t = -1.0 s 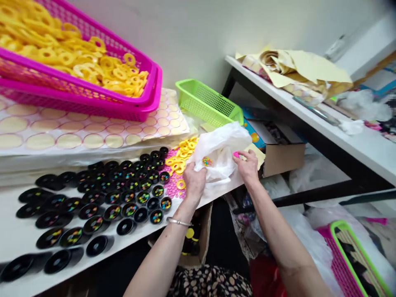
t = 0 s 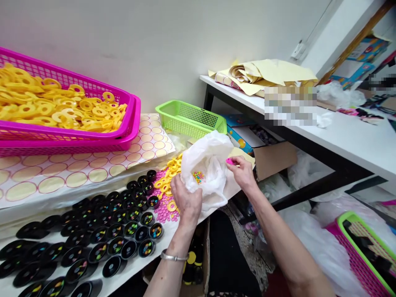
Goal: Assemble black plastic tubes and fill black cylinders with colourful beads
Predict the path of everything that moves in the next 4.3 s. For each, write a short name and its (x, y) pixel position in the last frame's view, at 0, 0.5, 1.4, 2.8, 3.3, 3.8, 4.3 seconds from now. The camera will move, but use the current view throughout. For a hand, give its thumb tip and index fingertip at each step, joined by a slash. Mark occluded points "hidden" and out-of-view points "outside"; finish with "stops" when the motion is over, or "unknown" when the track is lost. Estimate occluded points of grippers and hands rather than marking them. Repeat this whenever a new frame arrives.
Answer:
small pink cap scoop: (230, 163) (199, 173) hidden hidden (211, 178) (213, 177) (211, 174)
left hand: (197, 186)/(185, 175) (206, 175)/(206, 176) (208, 176)/(207, 167) (207, 172)/(203, 168) (212, 174)/(213, 177) (204, 184)/(207, 182) (204, 183)/(208, 179)
right hand: (225, 165)/(225, 163) (209, 177)/(211, 171) (221, 164)/(220, 158) (220, 163)/(220, 155) (221, 166)/(222, 157) (213, 180)/(213, 181) (211, 174)/(209, 176)

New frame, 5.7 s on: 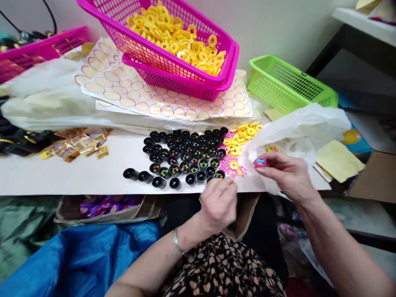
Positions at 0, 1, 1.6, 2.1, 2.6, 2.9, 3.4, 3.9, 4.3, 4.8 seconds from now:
white plastic bag of colourful beads: (294, 142) (294, 142) (293, 143) (294, 144) (298, 144) (295, 145) (297, 147) (298, 148) (303, 142) (291, 150)
small pink cap scoop: (260, 163) (219, 151) (280, 149) (282, 148) (284, 146) (285, 147) (289, 153) (294, 153) (274, 153) (208, 173)
left hand: (234, 192)/(242, 189) (204, 195)/(206, 191) (262, 160)/(264, 148) (276, 145)/(273, 139) (282, 144)/(282, 138) (274, 141)/(270, 133) (279, 149)/(277, 144) (272, 145)/(270, 136) (273, 158)/(273, 143) (205, 198)/(208, 195)
right hand: (258, 169)/(261, 161) (219, 169)/(217, 172) (281, 150)/(278, 151) (286, 152)/(279, 148) (282, 151)/(279, 151) (284, 151)/(284, 148) (289, 156)/(289, 157) (288, 155)/(290, 153) (272, 160)/(274, 150) (209, 175)/(209, 179)

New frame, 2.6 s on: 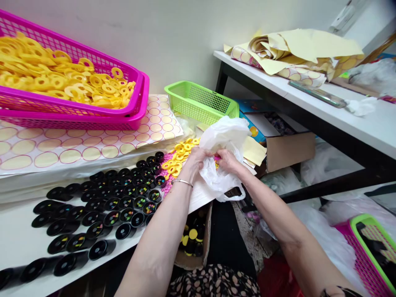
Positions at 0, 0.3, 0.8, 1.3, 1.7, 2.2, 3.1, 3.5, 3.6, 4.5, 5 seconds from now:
white plastic bag of colourful beads: (223, 153) (221, 155) (222, 156) (222, 157) (218, 154) (214, 163) (214, 163) (223, 155) (222, 155) (222, 157) (217, 162)
small pink cap scoop: (217, 156) (215, 158) (221, 161) (223, 160) (192, 177) (144, 219) (212, 164) (219, 164) (219, 163) (216, 162) (172, 192)
left hand: (213, 156)/(212, 150) (207, 156)/(202, 149) (212, 162)/(210, 157) (206, 160)/(202, 152) (206, 173)/(203, 159) (147, 254)/(149, 247) (179, 220)/(179, 214) (213, 172)/(205, 164) (209, 171)/(208, 167) (204, 164)/(202, 165) (177, 234)/(181, 227)
right hand: (217, 161)/(215, 161) (214, 162)/(216, 159) (221, 164)/(221, 165) (220, 164)/(221, 162) (192, 184)/(192, 174) (145, 221)/(147, 226) (209, 168)/(208, 166) (219, 165)/(218, 167) (220, 165)/(218, 167) (215, 166)/(215, 161) (171, 200)/(171, 191)

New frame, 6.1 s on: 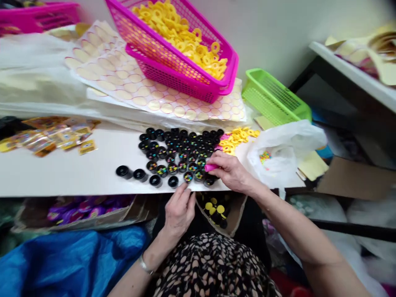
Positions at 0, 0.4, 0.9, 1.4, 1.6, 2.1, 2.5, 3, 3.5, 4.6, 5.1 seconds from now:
small pink cap scoop: (210, 167) (272, 157) (269, 160) (268, 157) (271, 155) (274, 154) (268, 157) (272, 156) (217, 165) (178, 172) (274, 157)
left hand: (192, 196)/(194, 191) (252, 168)/(250, 162) (257, 160)/(258, 157) (264, 156)/(264, 154) (257, 156)/(257, 153) (255, 159)/(256, 157) (263, 158)/(262, 152) (260, 156)/(255, 151) (262, 206)/(260, 201) (175, 188)/(172, 182) (245, 183)/(237, 168)
right hand: (209, 170)/(207, 172) (271, 158)/(267, 158) (270, 162)/(267, 164) (267, 161)/(266, 159) (268, 158)/(269, 156) (272, 157)/(272, 153) (269, 159)/(267, 160) (272, 160)/(273, 155) (217, 172)/(216, 166) (184, 176)/(183, 178) (271, 158)/(269, 159)

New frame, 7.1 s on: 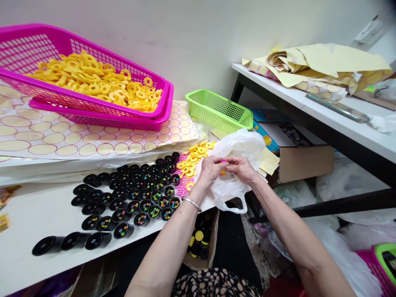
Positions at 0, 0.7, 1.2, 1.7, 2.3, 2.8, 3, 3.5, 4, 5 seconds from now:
small pink cap scoop: (223, 161) (224, 162) (223, 168) (101, 256) (87, 254) (82, 247) (165, 222) (234, 165) (231, 167) (228, 169)
left hand: (227, 163)/(226, 166) (227, 164)/(226, 164) (230, 169)/(227, 166) (112, 253)/(109, 243) (91, 253)/(95, 247) (87, 249)/(86, 236) (162, 223)/(161, 215) (223, 172)/(211, 164) (215, 167)/(214, 165) (223, 165)/(222, 160)
right hand: (225, 169)/(223, 163) (229, 156)/(226, 156) (234, 158)/(233, 157) (230, 168)/(233, 166) (230, 168)/(233, 167) (230, 167)/(232, 165) (212, 196)/(209, 184) (230, 169)/(229, 168) (231, 166)/(227, 167) (226, 172)/(227, 173)

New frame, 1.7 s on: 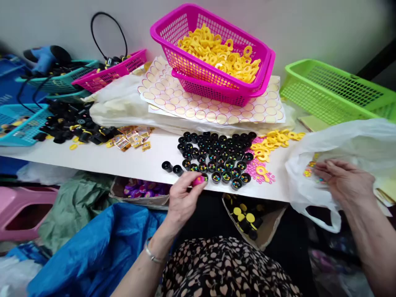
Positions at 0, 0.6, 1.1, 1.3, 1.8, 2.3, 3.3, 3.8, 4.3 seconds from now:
white plastic bag of colourful beads: (334, 163) (334, 163) (334, 163) (334, 163) (334, 160) (327, 161) (329, 162) (320, 161) hidden
small pink cap scoop: (199, 181) (185, 177) (190, 170) (251, 181) (340, 161) (330, 162) (316, 164) (326, 160) (319, 167)
left hand: (205, 183)/(203, 176) (187, 177)/(189, 175) (193, 172)/(191, 164) (250, 180)/(245, 175) (316, 164)/(296, 150) (298, 156)/(298, 153) (317, 156)/(315, 151) (301, 155)/(300, 149) unknown
right hand: (323, 163)/(330, 163) (322, 163)/(328, 164) (329, 162)/(332, 161) (306, 181)/(307, 168) (330, 163)/(327, 162) (323, 162)/(313, 162) (311, 167)/(313, 168) (321, 164)/(321, 161) (319, 168)/(314, 170)

